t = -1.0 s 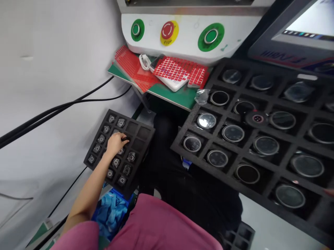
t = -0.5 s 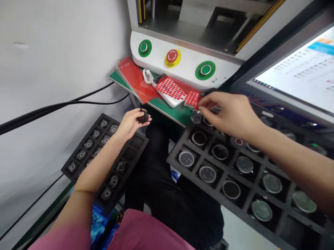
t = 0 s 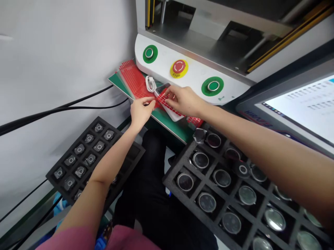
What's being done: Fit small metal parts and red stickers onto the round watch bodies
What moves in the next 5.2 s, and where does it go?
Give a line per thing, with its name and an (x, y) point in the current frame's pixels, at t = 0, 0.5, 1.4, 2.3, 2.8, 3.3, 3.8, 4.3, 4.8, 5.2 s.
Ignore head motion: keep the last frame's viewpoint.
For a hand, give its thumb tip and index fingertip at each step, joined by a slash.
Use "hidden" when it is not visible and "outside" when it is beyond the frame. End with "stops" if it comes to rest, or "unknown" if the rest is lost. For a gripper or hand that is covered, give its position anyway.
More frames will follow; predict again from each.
black round watch body: (148, 103) (155, 103) (158, 102) (149, 112) (254, 246) outside hidden outside outside outside
small red sticker: hidden hidden hidden (202, 139) (260, 222) hidden hidden hidden outside outside
left hand: (154, 100)/(156, 100) (159, 102)/(162, 100) (161, 100)/(164, 97) (152, 108)/(157, 113) outside/(255, 242) unknown
right hand: (168, 101)/(164, 98) (162, 99)/(157, 97) (166, 95)/(163, 96) (202, 142)/(195, 145) outside unknown

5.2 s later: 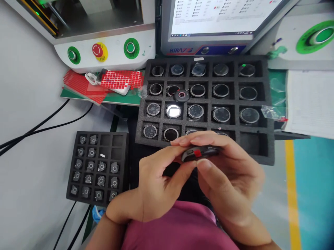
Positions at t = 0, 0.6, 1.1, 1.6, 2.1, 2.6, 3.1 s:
black round watch body: (201, 153) (200, 165) (187, 166) (184, 160) (195, 164) (225, 160) (283, 136)
small red sticker: (198, 153) hidden hidden (177, 162) (197, 152) (212, 145) hidden
left hand: (197, 160)/(200, 151) (186, 166)/(194, 159) (175, 165)/(189, 158) (178, 163)/(186, 153) (187, 162)/(194, 154) (233, 164)/(205, 149) (180, 97)/(185, 86)
right hand: (196, 158)/(195, 143) (189, 164)/(220, 166) (180, 175)/(207, 179) (177, 168)/(213, 181) (192, 181)/(218, 160) (224, 185)/(222, 139) (258, 144)/(288, 121)

